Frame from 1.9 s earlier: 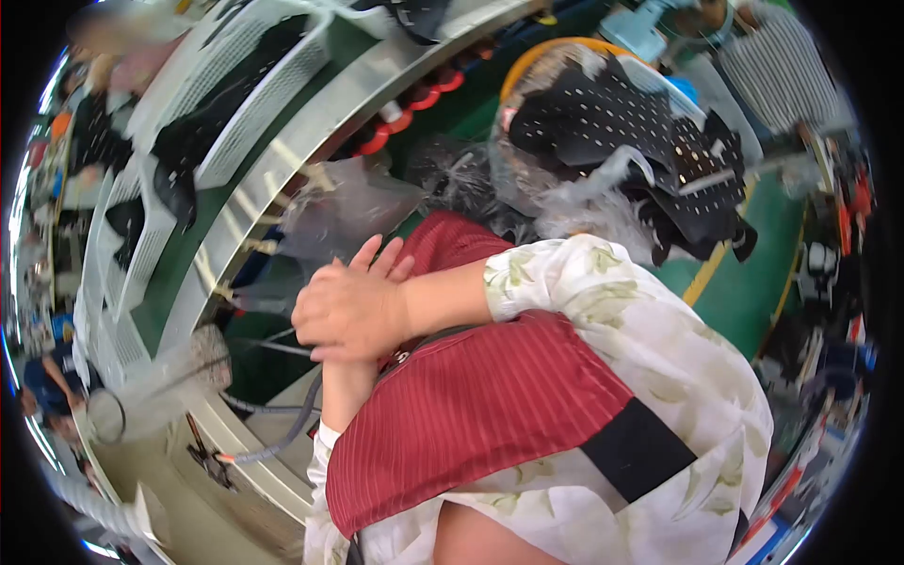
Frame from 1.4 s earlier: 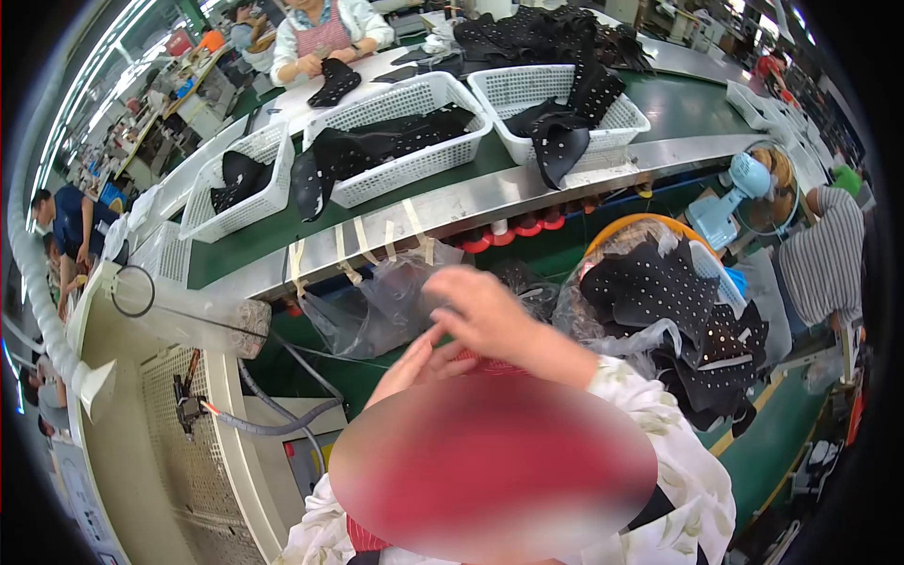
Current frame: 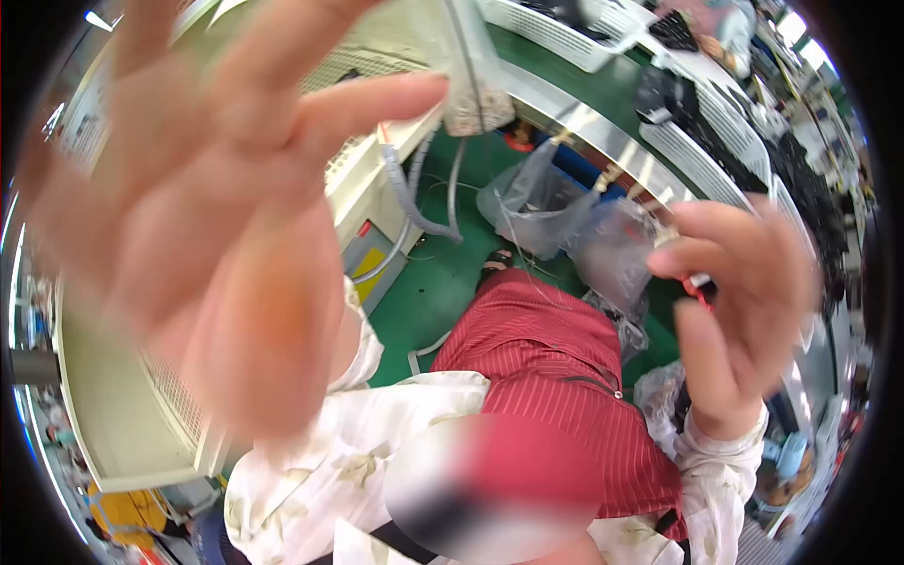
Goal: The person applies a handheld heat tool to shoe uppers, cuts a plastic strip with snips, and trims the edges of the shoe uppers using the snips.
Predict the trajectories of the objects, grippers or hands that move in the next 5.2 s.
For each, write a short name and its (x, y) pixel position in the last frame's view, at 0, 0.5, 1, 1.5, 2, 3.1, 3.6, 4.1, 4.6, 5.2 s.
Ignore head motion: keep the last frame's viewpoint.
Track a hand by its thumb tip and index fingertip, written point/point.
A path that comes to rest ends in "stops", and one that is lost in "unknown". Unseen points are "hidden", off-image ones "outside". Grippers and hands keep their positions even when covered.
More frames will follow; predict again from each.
orange-handled thread snips: (379, 82) (379, 82) (373, 84) (368, 89) hidden (626, 292) (690, 350) (738, 342) (727, 305) (720, 300)
long thin black plastic strip: (466, 64) (466, 64) (466, 64) (466, 64) (464, 39) (552, 177) (640, 271) (579, 283) (649, 294) (644, 272)
left hand: (387, 107)/outside (334, 134)/(318, 112) (335, 131)/(317, 109) (340, 130)/(323, 103) (340, 130)/(326, 105) (534, 259)/(539, 226) (661, 223)/(670, 236) (360, 163)/(371, 165) (613, 300)/(633, 263) (645, 257)/(649, 255)
right hand: (684, 315)/(748, 197) (413, 95)/(401, 85) (381, 80)/(380, 76) (366, 97)/(374, 87) (447, 64)/(446, 57) (616, 299)/(624, 305) (674, 355)/(675, 347) (717, 348)/(721, 343) (709, 304)/(709, 291) (706, 305)/(699, 290)

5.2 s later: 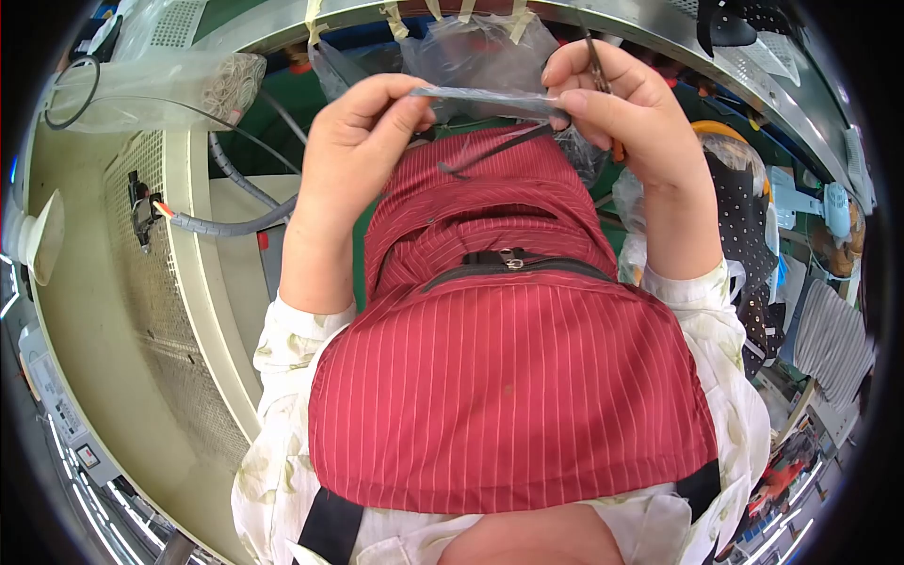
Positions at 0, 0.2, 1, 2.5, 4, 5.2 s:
orange-handled thread snips: (599, 73) (605, 78) hidden hidden (504, 136) (468, 149)
long thin black plastic strip: (480, 96) (440, 91) hidden (363, 198) (369, 126) (220, 159)
left hand: (419, 99)/(430, 89) (319, 102)/(336, 86) (457, 174)/(461, 119) (76, 380)/(73, 367) (334, 109)/(401, 94) (419, 186)/(417, 160)
right hand: (568, 101)/(544, 81) (575, 109)/(552, 87) (505, 124)/(491, 120) (668, 103)/(674, 97) (476, 104)/(438, 130) (432, 182)/(433, 182)

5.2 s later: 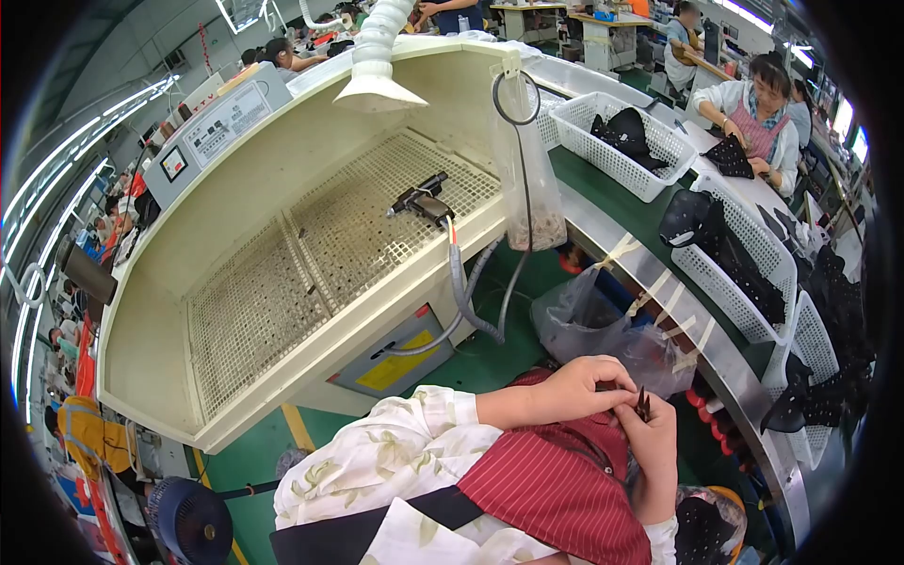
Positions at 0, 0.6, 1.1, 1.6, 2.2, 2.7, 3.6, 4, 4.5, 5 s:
orange-handled thread snips: (643, 405) (653, 411) (660, 416) (776, 448) (771, 456) hidden hidden (781, 462) (764, 468) (767, 491)
long thin black plastic strip: (520, 268) (597, 339) (652, 394) (762, 378) hidden hidden hidden hidden hidden (755, 466)
black studded shoe upper: hidden hidden hidden hidden hidden hidden (851, 286) hidden (747, 155) (684, 111)
left hand: (624, 402)/(629, 392) (614, 389)/(616, 386) (643, 402)/(646, 397) (752, 306)/(760, 302) (832, 286)/(832, 285) unknown
right hand: (617, 405)/(615, 406) (626, 400)/(624, 397) (652, 415)/(655, 408) (769, 442)/(766, 440) (783, 455)/(778, 455) (776, 455)/(773, 457) (780, 451)/(777, 451) (782, 449)/(778, 450) (782, 461)/(779, 459) (788, 493)/(787, 488)

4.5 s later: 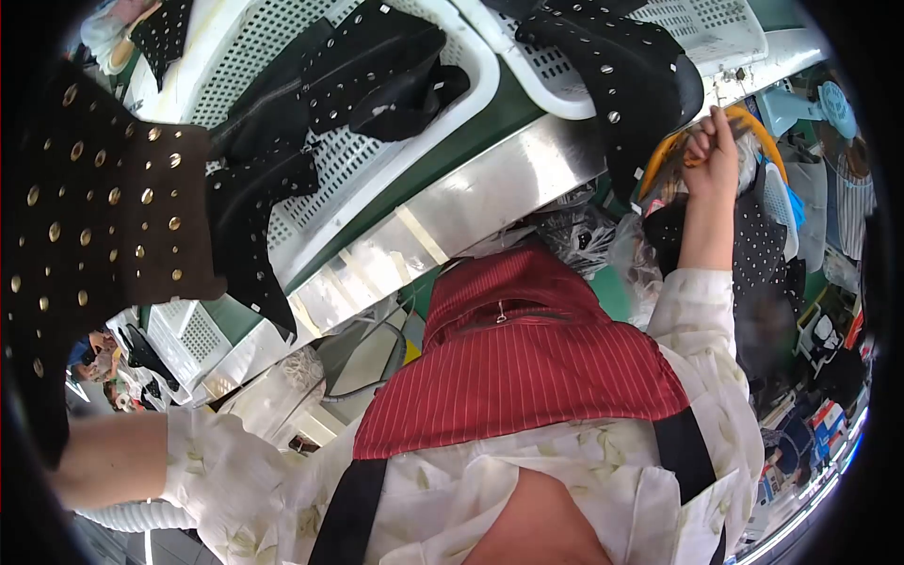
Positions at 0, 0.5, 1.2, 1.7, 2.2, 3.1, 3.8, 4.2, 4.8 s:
orange-handled thread snips: (699, 148) (735, 256) (610, 405) (521, 386) (492, 301) (610, 351) (554, 356) (554, 365) (495, 183)
long thin black plastic strip: hidden (684, 222) (508, 432) (491, 399) (363, 386) (346, 404) (350, 419) (345, 419) (336, 381)
black studded shoe upper: (99, 212) (134, 388) (315, 458) (392, 429) (430, 315) (496, 356) (483, 372) (483, 371) (426, 269)
right hand: (718, 113)/(709, 108) (777, 239)/(770, 240) (601, 419)/(593, 406) (516, 390)/(514, 388) (478, 311)/(478, 308) (591, 359)/(590, 349) (550, 354)/(536, 360) (557, 363)/(555, 365) (485, 201)/(495, 184)

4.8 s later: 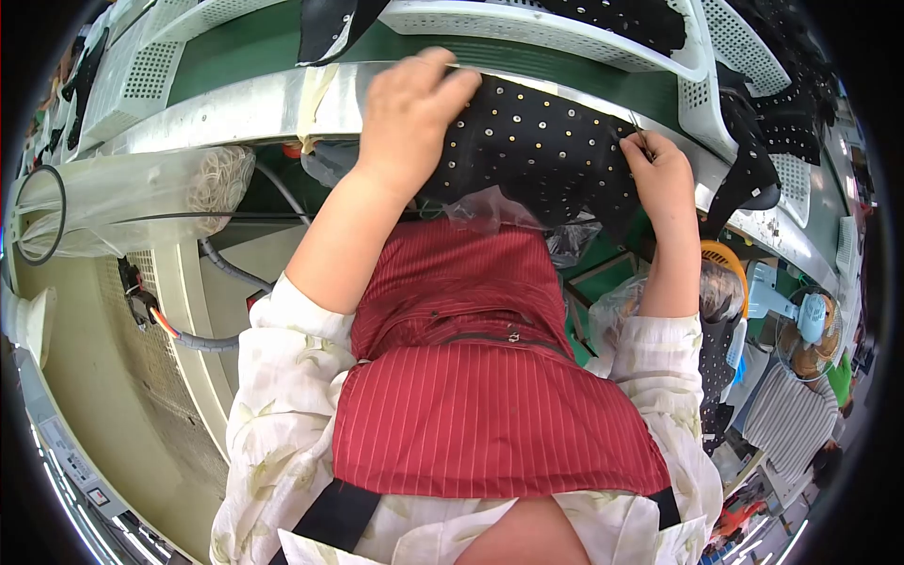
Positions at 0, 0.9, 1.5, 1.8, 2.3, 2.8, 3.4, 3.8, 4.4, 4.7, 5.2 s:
orange-handled thread snips: (640, 138) (728, 490) (531, 56) (516, 62) (604, 76) (581, 75) (551, 74) (565, 98) (606, 178) (463, 76) (468, 77)
long thin black plastic strip: (261, 215) (286, 211) (278, 202) (266, 199) (274, 208) (292, 202) (265, 201) (252, 214) (246, 212) (285, 199) (303, 202)
black studded shoe upper: (530, 148) (545, 162) (502, 141) (475, 136) (514, 135) (543, 149) (490, 143) (505, 152) (503, 142) (474, 147) (471, 146)
left hand: (447, 97)/(465, 65) (488, 141)/(490, 101) (466, 148)/(463, 106) (417, 166)/(402, 116) (437, 188)/(434, 165) (520, 170)/(527, 120) (447, 138)/(458, 112) (443, 141)/(452, 115) (446, 141)/(445, 113) stops
right hand: (625, 143)/(630, 143) (697, 472)/(699, 460) (494, 58)/(491, 61) (478, 69)/(479, 75) (569, 76)/(565, 77) (602, 146)/(600, 144) (524, 67)/(517, 70) (725, 390)/(715, 413) (593, 205)/(578, 184) (442, 90)/(451, 91) (450, 91)/(462, 91)

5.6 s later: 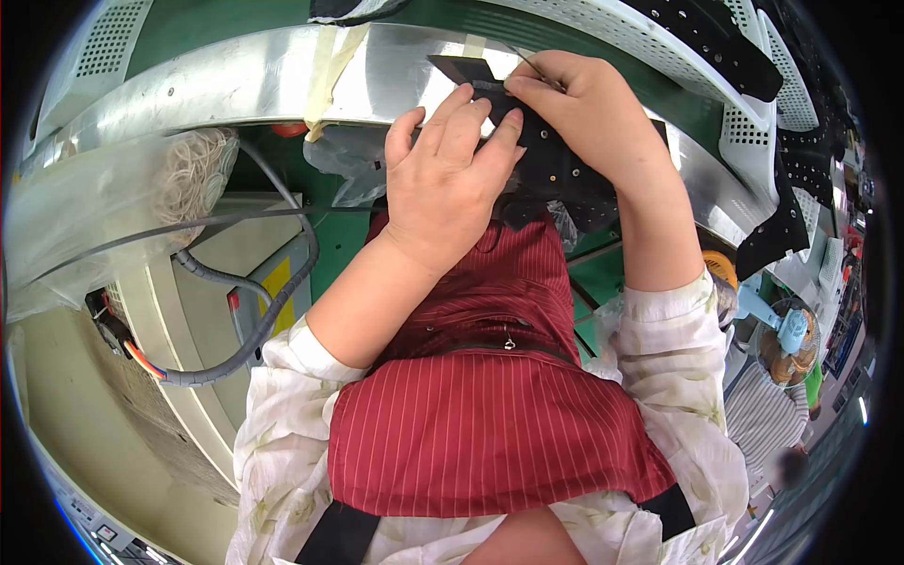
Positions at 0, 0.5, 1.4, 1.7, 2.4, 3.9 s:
orange-handled thread snips: (540, 75) (538, 71) (531, 68) (540, 68) (631, 85) (625, 99)
long thin black plastic strip: (318, 210) (323, 212) (327, 209) (327, 210) (531, 91) (541, 94)
black studded shoe upper: (547, 167) (547, 165) (551, 164) (555, 163) (566, 160) (558, 155)
left hand: (503, 153)/(515, 121) (501, 153)/(515, 119) (501, 156)/(516, 122) (504, 156)/(514, 124) (494, 153)/(512, 122) (508, 155)/(511, 97)
right hand: (517, 85)/(521, 85) (522, 83)/(531, 83) (515, 84)/(524, 83) (517, 82)/(523, 84) (595, 99)/(601, 106) (598, 104)/(607, 109)

